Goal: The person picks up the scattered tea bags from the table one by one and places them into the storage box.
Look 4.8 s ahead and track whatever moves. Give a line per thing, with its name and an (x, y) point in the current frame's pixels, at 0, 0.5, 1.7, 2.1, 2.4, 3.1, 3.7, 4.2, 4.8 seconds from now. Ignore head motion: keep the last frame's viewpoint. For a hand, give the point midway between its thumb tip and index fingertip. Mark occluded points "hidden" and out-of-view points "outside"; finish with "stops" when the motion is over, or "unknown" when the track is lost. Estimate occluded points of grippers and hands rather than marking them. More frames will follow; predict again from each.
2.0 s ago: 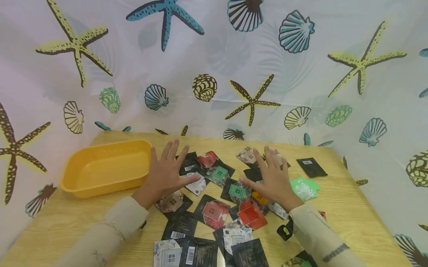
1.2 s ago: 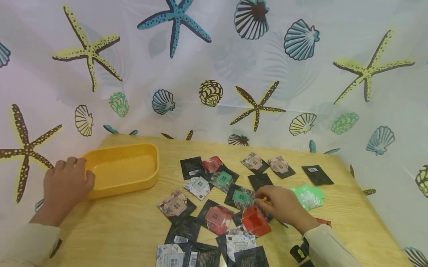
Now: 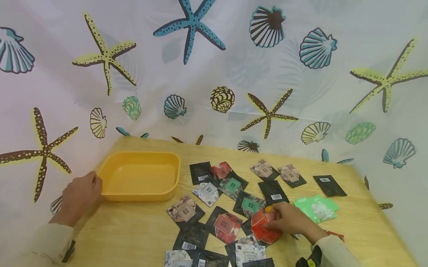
orange-red and black tea bag: (262, 228) (227, 183) (156, 186) stops
beige floral tea bag: (185, 211) (185, 211) (185, 211) (185, 211) (185, 211) (182, 212) (185, 208) (197, 202) (194, 180)
right hand: (266, 218) (239, 178) (179, 174) (192, 187) (195, 200) (190, 206) (195, 207) (210, 195) (203, 175)

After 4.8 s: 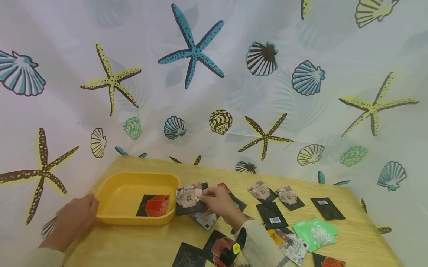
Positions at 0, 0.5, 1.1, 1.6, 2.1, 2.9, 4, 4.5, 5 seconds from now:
beige floral tea bag: (191, 199) (164, 200) (144, 202) (131, 205) stops
white patterned tea bag: (207, 220) (207, 220) (207, 220) (207, 220) (207, 220) (204, 215) (202, 208) (198, 187) (172, 193)
right hand: (201, 194) (175, 195) (155, 202) (183, 190) (216, 203) (210, 201) (211, 192) (212, 179) (187, 185)

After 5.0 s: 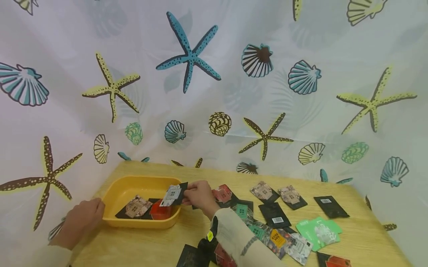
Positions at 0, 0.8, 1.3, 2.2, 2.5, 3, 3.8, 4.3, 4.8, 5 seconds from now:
white patterned tea bag: (174, 195) (160, 199) stops
green-label floral tea bag: (241, 211) (241, 211) (241, 211) (236, 213) (236, 215) (226, 202) (161, 196) (149, 197) (142, 199) (142, 199)
right hand: (188, 187) (194, 186) (220, 187) (242, 201) (243, 206) (237, 192) (179, 191) (164, 194) (198, 173) (220, 175)

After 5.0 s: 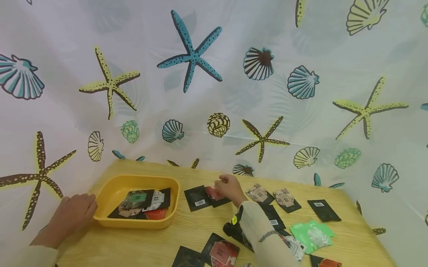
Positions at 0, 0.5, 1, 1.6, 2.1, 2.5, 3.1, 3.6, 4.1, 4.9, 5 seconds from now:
red floral tea bag: (215, 194) (217, 193) (221, 195) (220, 183) (179, 190) (164, 195) (159, 206) stops
black tea bag with barcode: (197, 198) (197, 198) (197, 198) (197, 198) (197, 198) (197, 198) (197, 198) (200, 198) (201, 200) (169, 182) (160, 189)
right hand: (217, 176) (223, 185) (224, 194) (224, 186) (189, 191) (174, 202) (193, 189) (206, 197) (208, 203) (183, 185) (174, 190)

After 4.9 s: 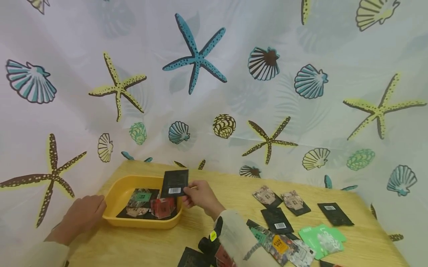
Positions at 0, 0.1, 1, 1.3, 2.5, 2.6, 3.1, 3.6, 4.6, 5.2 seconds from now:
black tea bag with barcode: (175, 183) (165, 190) (135, 201) stops
black tea bag with barcode: (194, 258) (194, 258) (194, 258) (194, 258) (193, 258) (194, 258) (190, 238) (174, 203) (163, 196) (163, 196)
pink-red and black tea bag: (223, 256) (223, 256) (223, 256) (223, 256) (223, 256) (223, 256) (223, 256) (223, 256) (223, 256) (226, 247)
right hand: (189, 186) (180, 191) (176, 204) (204, 218) (199, 253) (199, 251) (198, 226) (187, 198) (203, 211) (231, 234)

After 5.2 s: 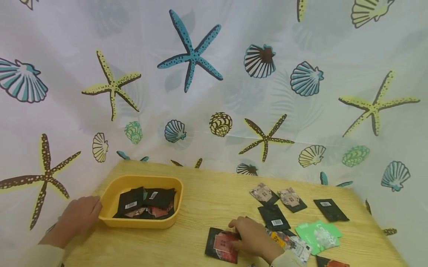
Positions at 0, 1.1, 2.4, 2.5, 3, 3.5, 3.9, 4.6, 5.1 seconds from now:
pink-red and black tea bag: (223, 245) (221, 245) (163, 203) (162, 206) (154, 213) stops
green-label black tea bag: (253, 232) (253, 232) (253, 232) (253, 232) (253, 232) (253, 232) (247, 233) (247, 230) (239, 225)
right hand: (229, 232) (224, 235) (178, 199) (175, 200) (189, 200) (243, 211) (258, 224) (253, 224) (246, 215)

